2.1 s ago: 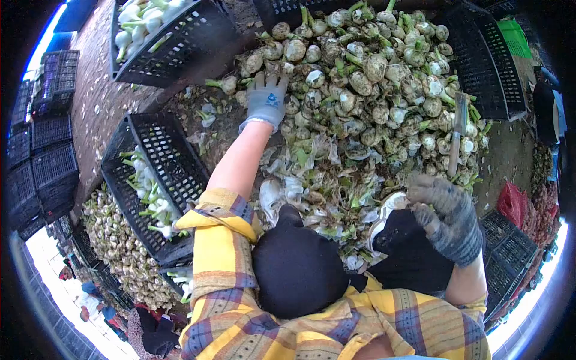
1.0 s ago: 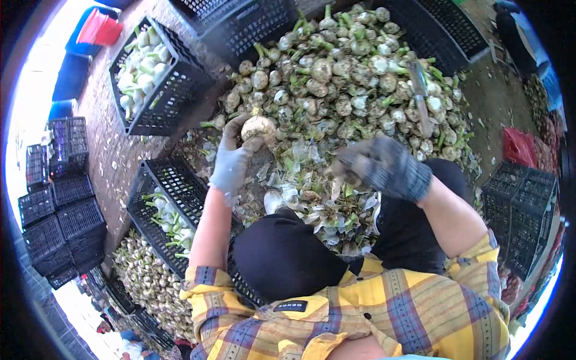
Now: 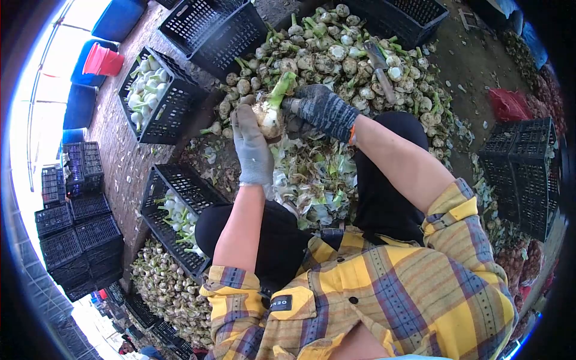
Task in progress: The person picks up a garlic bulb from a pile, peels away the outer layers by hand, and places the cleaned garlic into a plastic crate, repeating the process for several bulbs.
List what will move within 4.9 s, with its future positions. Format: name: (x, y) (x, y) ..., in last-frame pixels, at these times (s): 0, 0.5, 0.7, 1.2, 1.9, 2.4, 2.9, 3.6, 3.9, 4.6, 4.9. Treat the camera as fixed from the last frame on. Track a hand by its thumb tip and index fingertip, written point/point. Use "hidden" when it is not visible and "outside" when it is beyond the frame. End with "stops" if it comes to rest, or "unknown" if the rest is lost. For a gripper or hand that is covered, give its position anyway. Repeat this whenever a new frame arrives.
large garlic bulb with green stalk: (270, 117) (265, 117) (268, 119) (266, 120) (270, 116) (267, 116) (260, 117) (246, 119) (237, 116) (242, 132) (260, 140)
left hand: (243, 109)/(253, 98) (241, 111)/(245, 101) (244, 111)/(250, 103) (236, 110)/(255, 102) (266, 110)/(261, 110) (259, 114)/(262, 110) (239, 113)/(259, 106) (225, 108)/(248, 106) (213, 111)/(229, 104) (213, 114)/(234, 107) (241, 113)/(258, 108)
right hand: (285, 103)/(285, 109) (275, 103)/(276, 110) (271, 107)/(273, 109) (277, 109)/(278, 107) (284, 100)/(285, 100) (285, 98)/(286, 101) (289, 107)/(283, 104) (301, 76)/(289, 80) (314, 73)/(302, 73) (279, 148)/(285, 140) (273, 122)/(265, 128)

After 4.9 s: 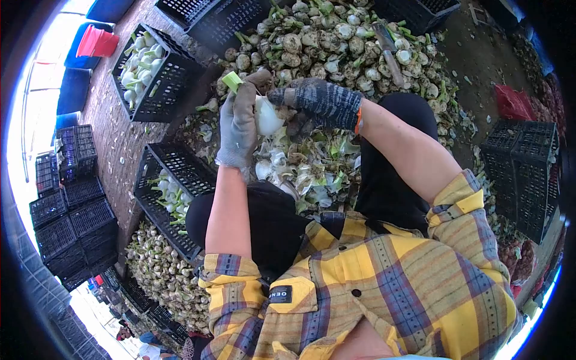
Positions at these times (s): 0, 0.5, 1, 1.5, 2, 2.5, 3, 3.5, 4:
large garlic bulb with green stalk: (264, 113) (268, 104) (263, 97) (264, 89) (263, 93) (259, 99) (243, 98) (250, 105) (236, 98)
left hand: (244, 82)/(261, 79) (254, 87)/(262, 86) (231, 81)/(255, 79) (243, 78)/(256, 72) (240, 79)/(259, 76) (239, 84)/(253, 77) (222, 87)/(239, 78) (232, 87)/(245, 85) (218, 89)/(240, 83)
right hand: (280, 93)/(269, 101) (279, 100)/(291, 93) (280, 85)/(281, 91) (290, 79)/(284, 77) (279, 90)/(279, 82) (275, 87)/(274, 87) (301, 62)/(286, 58) (273, 109)/(262, 86) (284, 160)/(284, 149)

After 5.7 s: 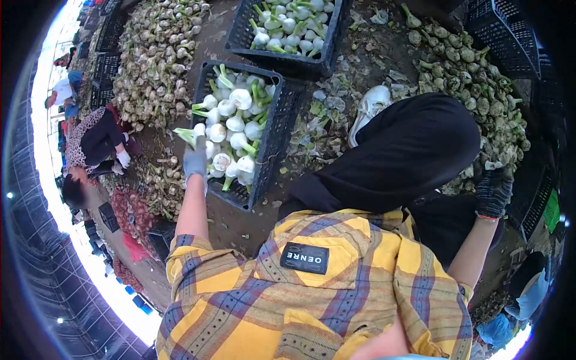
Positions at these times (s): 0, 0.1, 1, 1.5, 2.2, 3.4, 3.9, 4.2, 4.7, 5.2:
medium garlic bulb with green stalk: (412, 21) (412, 21) (412, 21) (414, 18) (471, 53) (502, 153) (500, 150) (502, 144) (496, 147) (492, 141)
left hand: (203, 134)/(197, 139) (213, 137)/(200, 141) (428, 40)/(422, 29) (422, 28)/(423, 17) (487, 49)/(490, 48) (528, 151)/(524, 148) (527, 144)/(522, 149) (520, 161)/(518, 136) (519, 152)/(516, 140) (517, 142)/(508, 138)
right hand: (488, 162)/(492, 148) (495, 168)/(496, 155) (539, 164)/(532, 155) (513, 153)/(511, 151) (512, 158)/(505, 156) (522, 173)/(514, 162) (515, 171)/(508, 162) (510, 162)/(502, 156) (514, 166)/(506, 155) (506, 165)/(502, 156)

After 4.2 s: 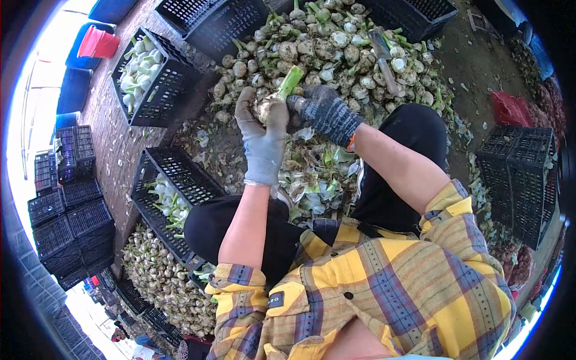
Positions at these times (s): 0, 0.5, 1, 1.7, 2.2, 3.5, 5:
medium garlic bulb with green stalk: (271, 108) (275, 117) (273, 117) (279, 115) (281, 116) (249, 136) (269, 134)
left hand: (267, 104)/(252, 91) (258, 105)/(256, 96) (251, 102)/(263, 100) (268, 107)/(274, 104) (268, 112)/(277, 105) (217, 118)/(242, 110) (248, 113)/(259, 108)
right hand: (287, 101)/(289, 104) (281, 106)/(281, 105) (288, 110)/(287, 105) (292, 102)/(290, 103) (297, 114)/(297, 109) (290, 144)/(288, 128) (284, 126)/(280, 121)

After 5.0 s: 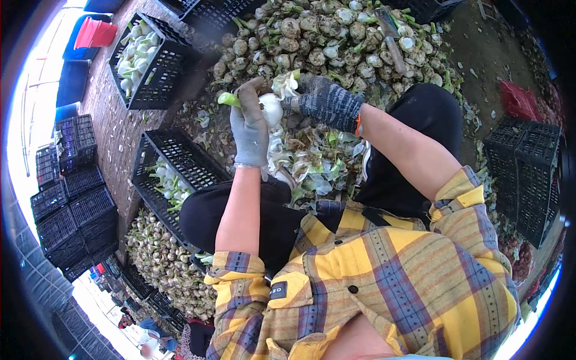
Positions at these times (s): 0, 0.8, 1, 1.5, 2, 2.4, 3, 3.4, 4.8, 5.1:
medium garlic bulb with green stalk: (268, 109) (268, 107) (267, 108) (248, 106) (172, 134) (179, 267) hidden hidden hidden hidden
small garlic bulb with green stalk: hidden hidden hidden hidden hidden hidden hidden (239, 80) (283, 93) (291, 97)
left hand: (245, 88)/(258, 82) (249, 89)/(250, 83) (243, 89)/(250, 80) (231, 94)/(241, 87) (144, 140)/(155, 122) (181, 260)/(175, 259) (161, 226)/(161, 223) (242, 82)/(238, 77) (276, 76)/(273, 60) (274, 95)/(276, 72)
right hand: (285, 101)/(280, 96) (291, 90)/(294, 89) (280, 93)/(277, 93) (297, 90)/(294, 83) (288, 121)/(281, 117) (298, 128)/(296, 130) (291, 139)/(287, 139) (301, 142)/(291, 125) (292, 79)/(294, 88) (294, 87)/(296, 93)

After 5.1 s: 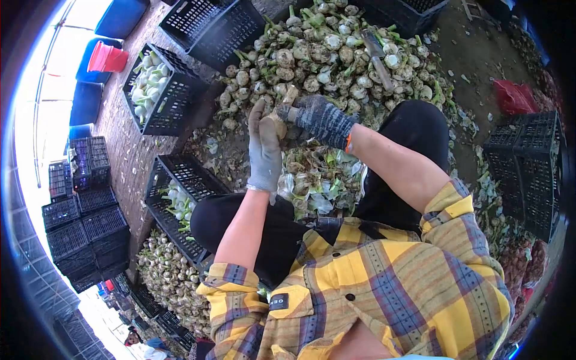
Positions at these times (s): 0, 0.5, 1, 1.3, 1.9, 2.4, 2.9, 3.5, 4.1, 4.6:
small garlic bulb with green stalk: (277, 123) (272, 119) (269, 115) (277, 115) (277, 117) (276, 117) (252, 118) (255, 133) (269, 131) (253, 132)
left hand: (262, 122)/(266, 102) (262, 115)/(264, 105) (264, 109)/(259, 101) (263, 110)/(278, 111) (263, 112)/(276, 109) (264, 113)/(277, 110) (238, 115)/(246, 112) (228, 117)/(247, 108) (252, 115)/(259, 105) (230, 117)/(244, 107)
right hand: (280, 114)/(284, 119) (283, 114)/(285, 113) (287, 108)/(290, 106) (288, 107)/(289, 105) (288, 107)/(285, 111) (288, 105)/(283, 107) (305, 87)/(296, 90) (266, 130)/(270, 132) (282, 123)/(279, 124) (280, 113)/(278, 116)

